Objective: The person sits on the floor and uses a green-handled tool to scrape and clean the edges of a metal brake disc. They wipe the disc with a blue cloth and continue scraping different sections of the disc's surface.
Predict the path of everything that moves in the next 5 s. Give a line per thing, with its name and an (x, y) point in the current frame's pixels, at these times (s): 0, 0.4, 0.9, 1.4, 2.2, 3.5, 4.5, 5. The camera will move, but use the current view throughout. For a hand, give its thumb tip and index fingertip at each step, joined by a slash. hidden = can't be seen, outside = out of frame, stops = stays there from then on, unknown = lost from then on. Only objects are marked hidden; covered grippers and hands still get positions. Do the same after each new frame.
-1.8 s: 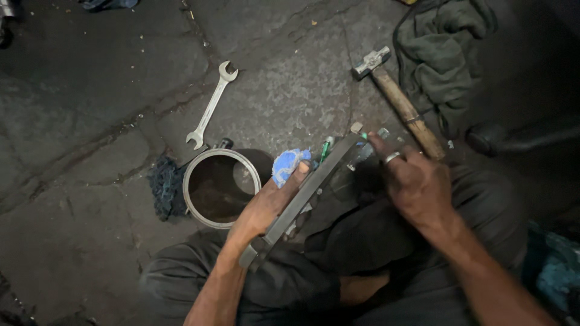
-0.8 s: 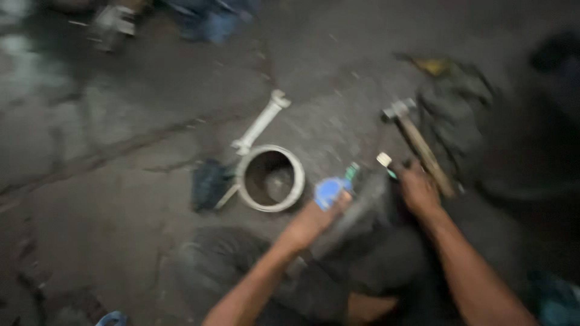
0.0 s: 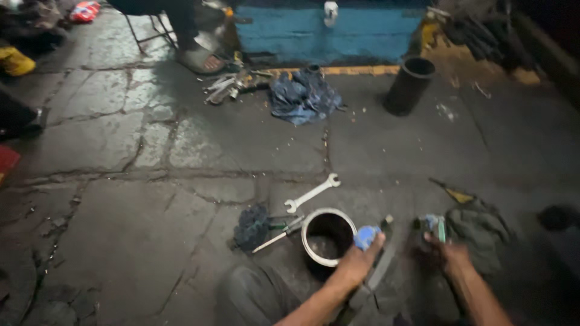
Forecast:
metal brake disc: (378, 272) (381, 265) (385, 258) (385, 278) (389, 273) (417, 274) stops
blue cloth: (366, 237) (368, 238) (370, 233) (375, 247) (382, 247) (392, 258) stops
green-handled scraping tool: (441, 231) (403, 30) (459, 232) (452, 267) (448, 253) hidden hidden hidden
left hand: (381, 237)/(378, 242) (383, 237)/(379, 243) (385, 231)/(381, 241) (391, 247)/(390, 252) (395, 253)/(392, 274) (410, 259)/(399, 273) (411, 258)/(400, 268) (412, 258)/(401, 273)
right hand: (423, 231)/(429, 236) (384, 39)/(386, 51) (443, 236)/(445, 251) (443, 270)/(444, 274) (444, 253)/(452, 244) (448, 249)/(444, 233) (450, 252)/(447, 237) (452, 252)/(447, 235)

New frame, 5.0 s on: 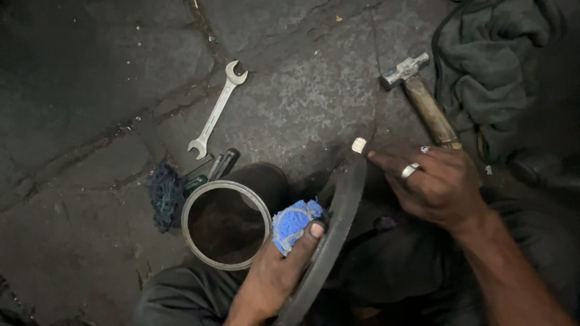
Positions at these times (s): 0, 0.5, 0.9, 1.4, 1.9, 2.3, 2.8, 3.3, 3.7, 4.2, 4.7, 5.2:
metal brake disc: (332, 235) (332, 234) (332, 232) (332, 232) (332, 231) (334, 233) (334, 234) (336, 233) (343, 222) (361, 219) (357, 223) (351, 226)
blue cloth: (295, 224) (294, 222) (295, 225) (294, 224) (294, 223) (295, 226) (296, 226) (298, 228) (295, 236) (299, 264) (297, 256) (303, 231)
green-handled scraping tool: hidden hidden hidden hidden hidden hidden hidden hidden (411, 125) (425, 140) (383, 145) (376, 152)
left hand: (315, 224)/(317, 230) (312, 225)/(312, 230) (315, 227)/(314, 220) (314, 225)/(312, 223) (313, 225)/(313, 222) (317, 228)/(316, 225) (316, 227)/(313, 228) (319, 228)/(315, 223) (317, 238)/(308, 227) (320, 247)/(311, 239) (320, 248)/(309, 239) (324, 232)/(318, 226)
right hand: (388, 170)/(371, 153) (390, 173)/(373, 153) (390, 173)/(373, 151) (390, 175)/(368, 152) (387, 167)/(372, 151) (389, 168)/(373, 150) (384, 170)/(365, 151) (382, 173)/(364, 152) (420, 132)/(418, 114) (429, 152)/(417, 126) (393, 160)/(390, 129) (387, 160)/(387, 142)

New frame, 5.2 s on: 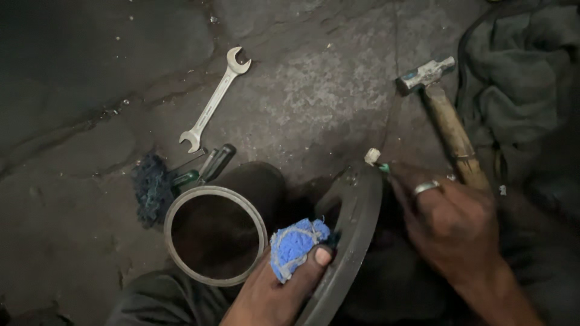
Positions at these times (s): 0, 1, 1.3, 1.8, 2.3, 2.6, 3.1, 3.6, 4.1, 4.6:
metal brake disc: (349, 245) (340, 249) (342, 250) (341, 251) (342, 250) (342, 249) (342, 250) (344, 248) (336, 251) (328, 250)
blue cloth: (296, 245) (295, 242) (297, 242) (295, 242) (297, 239) (297, 238) (298, 239) (300, 238) (297, 232) (296, 226)
green-handled scraping tool: (385, 169) (384, 164) (396, 159) (390, 162) (393, 160) (394, 156) (396, 158) (397, 156) (397, 181) (390, 181)
left hand: (320, 250)/(313, 240) (323, 241)/(317, 237) (322, 243)/(317, 236) (321, 245)/(316, 229) (323, 244)/(320, 233) (322, 242)/(320, 236) (323, 243)/(321, 240) (324, 241)/(322, 237) (322, 240)/(323, 227) (321, 235)/(322, 218)
right hand: (396, 179)/(398, 160) (395, 177)/(394, 158) (402, 170)/(411, 153) (395, 171)/(399, 154) (398, 172)/(403, 155) (397, 168)/(402, 152) (401, 170)/(406, 155) (400, 167)/(406, 153) (408, 198)/(409, 182) (403, 198)/(399, 184)

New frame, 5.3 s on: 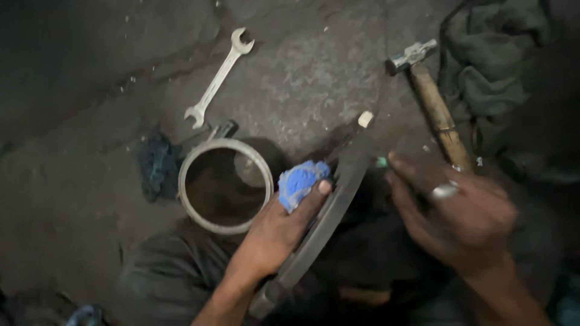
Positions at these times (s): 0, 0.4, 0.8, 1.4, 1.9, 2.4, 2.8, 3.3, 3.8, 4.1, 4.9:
metal brake disc: (326, 213) (325, 221) (353, 205) (356, 201) (359, 196) (359, 201) (358, 195) (358, 195) (365, 192) (359, 195) (361, 198)
blue cloth: (301, 183) (306, 177) (332, 156) (333, 154) (337, 151) (337, 156) (336, 151) (337, 149) (343, 144) (336, 151) (338, 151)
green-handled scraping tool: (383, 164) (327, 269) (287, 322) (292, 309) (284, 317) (284, 320) (280, 315) (279, 317) (281, 319) (285, 308) (286, 319)
left hand: (323, 187)/(325, 185) (324, 193)/(335, 195) (352, 178)/(367, 161) (357, 180)/(372, 151) (356, 168)/(371, 159) (358, 179)/(375, 151) (360, 176)/(375, 148) (360, 178)/(375, 147) (361, 167)/(374, 149) (361, 176)/(378, 151) (361, 180)/(376, 152)
right hand: (394, 178)/(399, 156) (343, 285)/(342, 265) outside (302, 323)/(294, 311) outside/(288, 324) (293, 325)/(285, 325) outside/(283, 324) outside outside outside/(287, 314) outside

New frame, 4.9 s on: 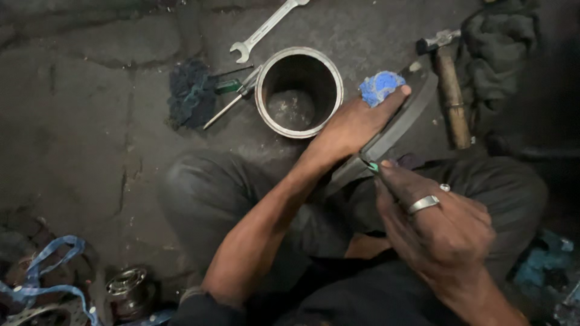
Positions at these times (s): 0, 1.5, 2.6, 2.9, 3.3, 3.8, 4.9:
metal brake disc: (391, 129) (382, 133) (405, 145) (403, 167) (406, 187) (412, 180) (384, 183)
blue cloth: (381, 88) (374, 92) (388, 104) (384, 136) (383, 157) (384, 133) (339, 184)
green-handled scraping tool: (374, 168) (371, 170) (437, 180) (447, 216) (428, 233) hidden (409, 223)
left hand: (402, 106)/(407, 94) (398, 105)/(407, 90) (414, 114)/(401, 131) (410, 146)/(398, 155) (406, 180)/(403, 170) (404, 134)/(405, 142) (356, 199)/(356, 189)
right hand: (379, 180)/(385, 165) (378, 186)/(385, 166) (434, 191)/(441, 172) (461, 200)/(446, 195) (451, 214)/(434, 199) (376, 231)/(359, 232) (457, 180)/(400, 181)

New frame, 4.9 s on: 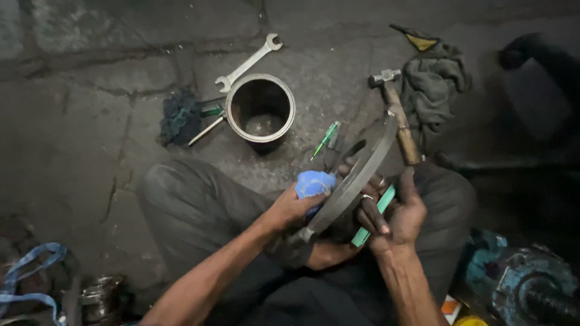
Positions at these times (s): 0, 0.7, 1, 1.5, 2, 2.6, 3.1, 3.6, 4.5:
metal brake disc: (352, 181) (305, 172) (308, 164) (311, 169) (334, 157) (303, 142) (303, 145) (295, 144) (296, 143)
blue cloth: (314, 185) (321, 131) (321, 115) (319, 132) (308, 133) (248, 99) (252, 104) (228, 110) (231, 110)
green-handled scraping tool: (374, 216) (397, 220) (332, 197) (374, 162) (373, 155) (376, 138) (361, 140) (362, 154) (359, 147)
small green tester screwdriver: (325, 139) (325, 139) (325, 139) (371, 121) (363, 119) stops
left hand: (328, 196)/(331, 191) (337, 143)/(326, 158) (336, 129)/(325, 145) (334, 134)/(318, 162) (325, 182)/(316, 145) (283, 127)/(263, 101) (284, 135)/(266, 104) (258, 141)/(234, 110) (259, 140)/(236, 110)
right hand: (412, 174)/(364, 178) (378, 198)/(377, 208) (323, 167)/(311, 167) (380, 134)/(368, 142) (366, 159)/(368, 154) (378, 147)/(381, 137) (361, 149)/(360, 137) (362, 160)/(372, 154) (363, 156)/(365, 152)

